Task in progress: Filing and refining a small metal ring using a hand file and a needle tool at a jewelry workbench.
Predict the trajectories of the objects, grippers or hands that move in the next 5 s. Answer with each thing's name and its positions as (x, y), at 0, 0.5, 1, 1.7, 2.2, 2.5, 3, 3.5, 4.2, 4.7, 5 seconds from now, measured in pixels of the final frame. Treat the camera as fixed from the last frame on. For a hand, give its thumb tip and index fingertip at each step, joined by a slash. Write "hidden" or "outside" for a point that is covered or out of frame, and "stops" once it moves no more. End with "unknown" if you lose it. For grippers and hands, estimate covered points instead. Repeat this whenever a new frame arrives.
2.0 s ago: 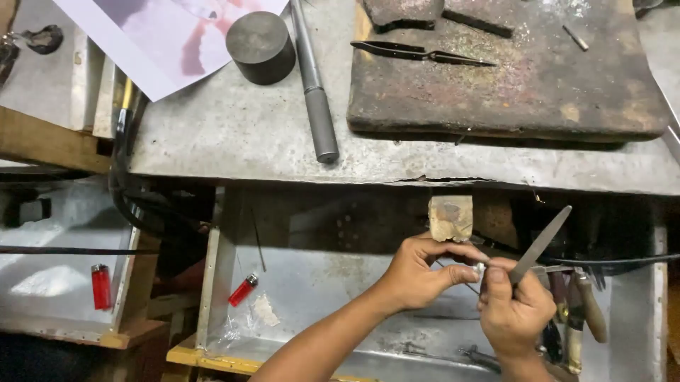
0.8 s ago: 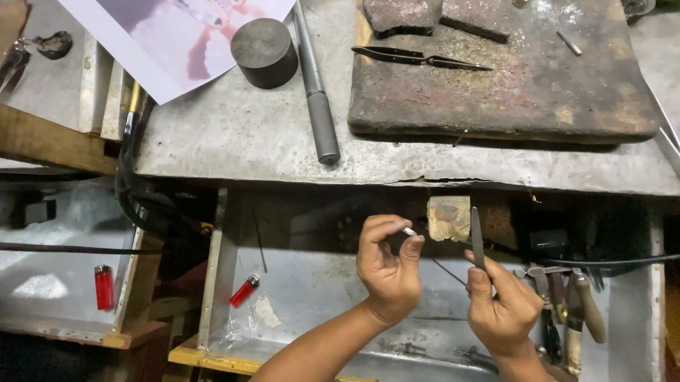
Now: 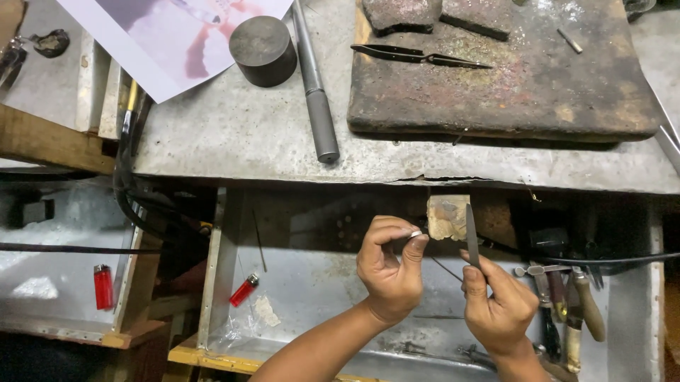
small silver ring: (415, 233) (420, 237) (428, 238) (439, 241) (430, 235) (430, 237) (430, 238) (427, 237) (429, 234) stops
metal hand file: (473, 241) (472, 241) (471, 241) (470, 243) (471, 240) (449, 268) (448, 267) (447, 274) (448, 271) (446, 260) (435, 229)
left hand: (420, 234)/(411, 235) (427, 236)/(412, 237) (432, 239)/(421, 238) (434, 242)/(435, 240) (427, 234)/(421, 228) (427, 235)/(424, 234) (428, 237)/(422, 234) (425, 237)/(414, 238) (426, 231)/(414, 240) stops
right hand: (471, 268)/(467, 252) (469, 268)/(467, 252) (469, 267)/(466, 251) (463, 272)/(478, 253) (466, 282)/(481, 260) (455, 302)/(464, 283) (450, 299)/(461, 281) (452, 311)/(460, 290) (452, 306)/(456, 290) (453, 303)/(455, 280) (454, 275)/(452, 252)

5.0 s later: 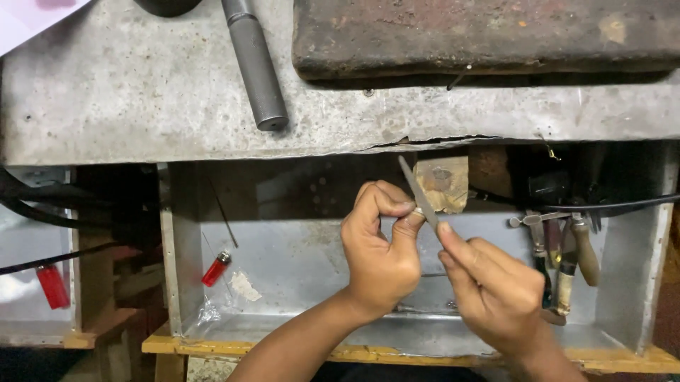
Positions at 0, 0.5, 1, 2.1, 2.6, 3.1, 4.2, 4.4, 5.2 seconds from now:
metal hand file: (422, 198) (430, 218) (435, 240) (433, 230) (436, 238) (437, 242) (439, 236) (418, 198) (440, 249)
right hand: (445, 252)/(443, 227) (440, 264)/(444, 249) (445, 279)/(448, 265) (443, 271)/(448, 259) (442, 276)/(446, 266) (443, 281)/(447, 270) (447, 279)/(455, 263) (446, 246)/(445, 228) (448, 290)/(454, 278)

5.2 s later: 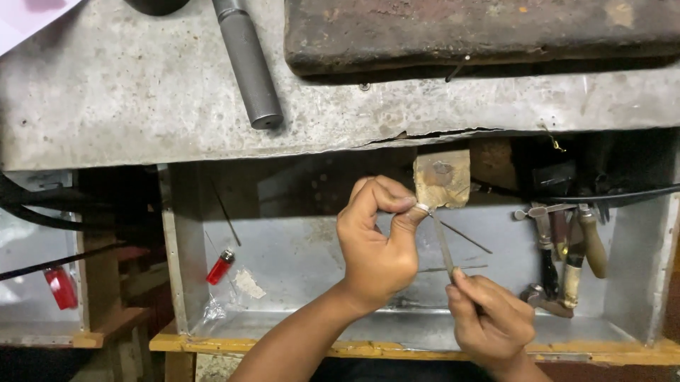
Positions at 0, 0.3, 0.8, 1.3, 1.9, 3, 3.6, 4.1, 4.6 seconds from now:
metal hand file: (444, 245) (421, 195) (418, 193) (422, 196) (418, 192) (421, 194) (426, 203) (421, 192) (418, 194)
right hand: (452, 286)/(458, 274) (458, 240)/(455, 226) (449, 241)/(447, 225) (449, 242)/(447, 231) (448, 239)/(448, 225) (451, 245)/(450, 227) (450, 250)/(452, 235) (459, 236)/(458, 224) (453, 239)/(453, 223)

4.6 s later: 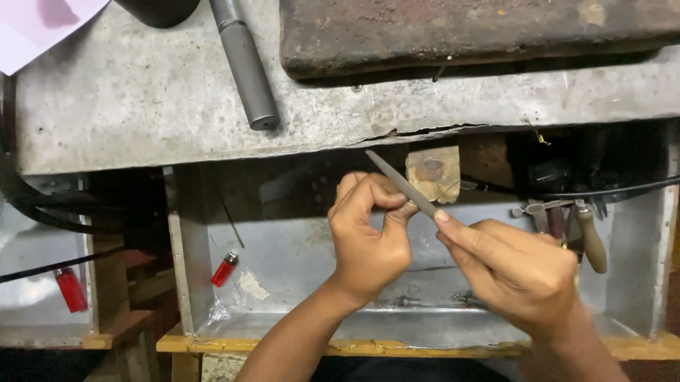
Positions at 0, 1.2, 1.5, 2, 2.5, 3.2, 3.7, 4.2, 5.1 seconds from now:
metal hand file: (408, 189) (421, 183) (472, 205) (457, 203) (449, 222) (417, 192) (413, 191) (420, 199) (442, 243)
left hand: (406, 197)/(395, 216) (409, 192)/(402, 210) (397, 209)/(388, 222) (410, 208)/(396, 209) (404, 205)/(398, 206) (409, 194)/(399, 211) stops
right hand: (443, 232)/(442, 216) (462, 225)/(463, 210) (470, 246)/(480, 233) (459, 241)/(466, 230) (459, 268)/(464, 251) (444, 239)/(444, 226) (443, 236)/(442, 223) (446, 244)/(443, 232) (454, 283)/(459, 271)

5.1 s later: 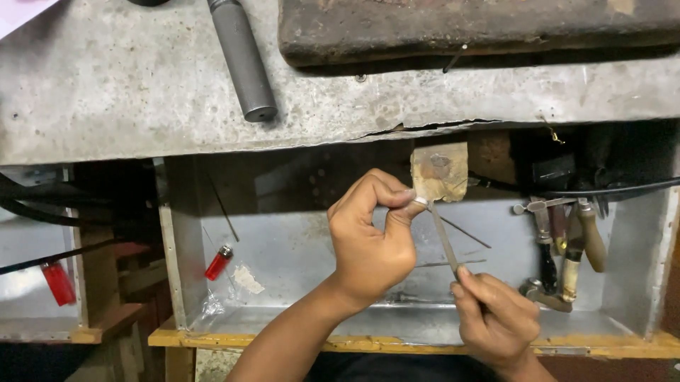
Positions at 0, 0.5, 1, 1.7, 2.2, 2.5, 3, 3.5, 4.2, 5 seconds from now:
small silver ring: (421, 201) (418, 198) (417, 199) (418, 200) (416, 201) (455, 219) (458, 219) (456, 220) (421, 208) (416, 202)
metal hand file: (445, 242) (441, 241) (449, 237) (440, 227) (508, 200) (543, 201) (531, 201) (536, 219) (522, 185) (442, 232)
left hand: (412, 192)/(403, 213) (415, 194)/(399, 207) (415, 194)/(399, 207) (414, 195)/(402, 210) (415, 197)/(397, 204) (451, 217)/(439, 215) (452, 211)/(454, 213) (452, 219)/(449, 203) (418, 207)/(413, 204) (414, 195)/(401, 207)
right hand: (457, 283)/(462, 271) (451, 282)/(453, 272) (457, 276)/(463, 262) (450, 267)/(455, 259) (461, 231)/(473, 211) (457, 221)/(463, 207) (454, 225)/(463, 207) (454, 228)/(468, 206) (484, 235)/(484, 193) (451, 276)/(460, 260)

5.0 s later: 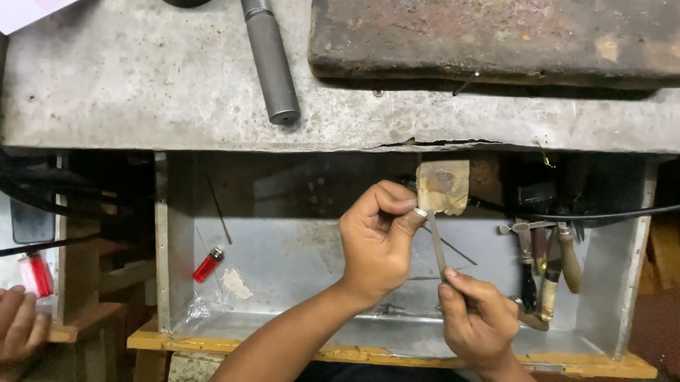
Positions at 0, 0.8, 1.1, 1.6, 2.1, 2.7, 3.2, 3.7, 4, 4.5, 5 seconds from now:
metal hand file: (438, 245) (436, 235) (423, 203) (420, 204) (429, 219) (420, 202) (420, 199) (422, 203) (434, 244) (433, 250) (477, 217)
right hand: (445, 288)/(453, 273) (443, 276)/(452, 264) (439, 254)/(446, 238) (440, 253)/(446, 235) (444, 266)/(451, 252) (438, 254)/(444, 235) (439, 252)/(445, 234) (441, 256)/(448, 240) (439, 284)/(449, 273) (438, 293)/(449, 279) (470, 252)/(486, 243)

